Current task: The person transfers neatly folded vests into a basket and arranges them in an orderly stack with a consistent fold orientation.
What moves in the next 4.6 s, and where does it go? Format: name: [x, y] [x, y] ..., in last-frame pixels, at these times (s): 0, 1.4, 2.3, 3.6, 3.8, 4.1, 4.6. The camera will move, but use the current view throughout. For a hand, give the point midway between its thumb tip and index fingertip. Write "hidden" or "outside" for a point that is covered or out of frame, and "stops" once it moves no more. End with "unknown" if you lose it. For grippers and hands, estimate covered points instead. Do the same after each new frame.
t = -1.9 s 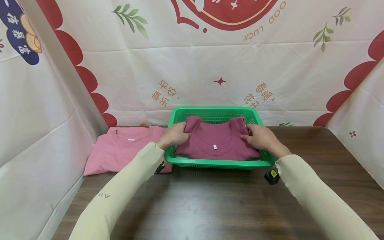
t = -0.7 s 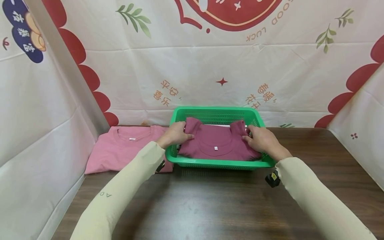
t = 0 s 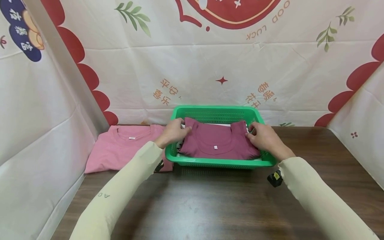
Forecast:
left hand: [195, 128] [192, 123] [166, 132] [121, 147] [116, 147] [113, 148] [110, 148]
right hand: [254, 134] [251, 138] [233, 137] [161, 171] [156, 175] [155, 175] [156, 166]

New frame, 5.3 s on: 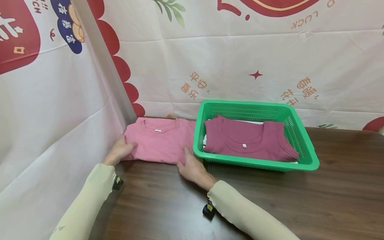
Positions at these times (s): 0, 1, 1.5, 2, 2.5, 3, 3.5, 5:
light pink folded vest: [158, 141] [158, 140] [156, 140] [155, 145] [154, 148] [152, 149] [150, 151] [158, 144]
right hand: [188, 153] [190, 147] [194, 144] [192, 149] [193, 147] [193, 145] [185, 147] [191, 134]

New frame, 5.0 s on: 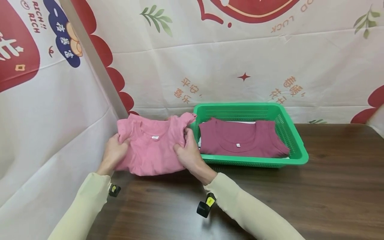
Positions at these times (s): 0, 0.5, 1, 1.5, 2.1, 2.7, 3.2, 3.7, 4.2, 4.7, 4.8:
light pink folded vest: [153, 147] [155, 142] [163, 138] [174, 135] [188, 133] [202, 132] [215, 130] [228, 129] [235, 130] [236, 132] [237, 133]
left hand: [133, 137] [133, 133] [140, 129] [148, 126] [161, 124] [174, 122] [187, 119] [200, 116] [209, 116] [213, 119] [214, 119]
right hand: [184, 135] [189, 131] [200, 127] [217, 124] [235, 122] [251, 120] [265, 118] [280, 116] [286, 118] [286, 121] [287, 121]

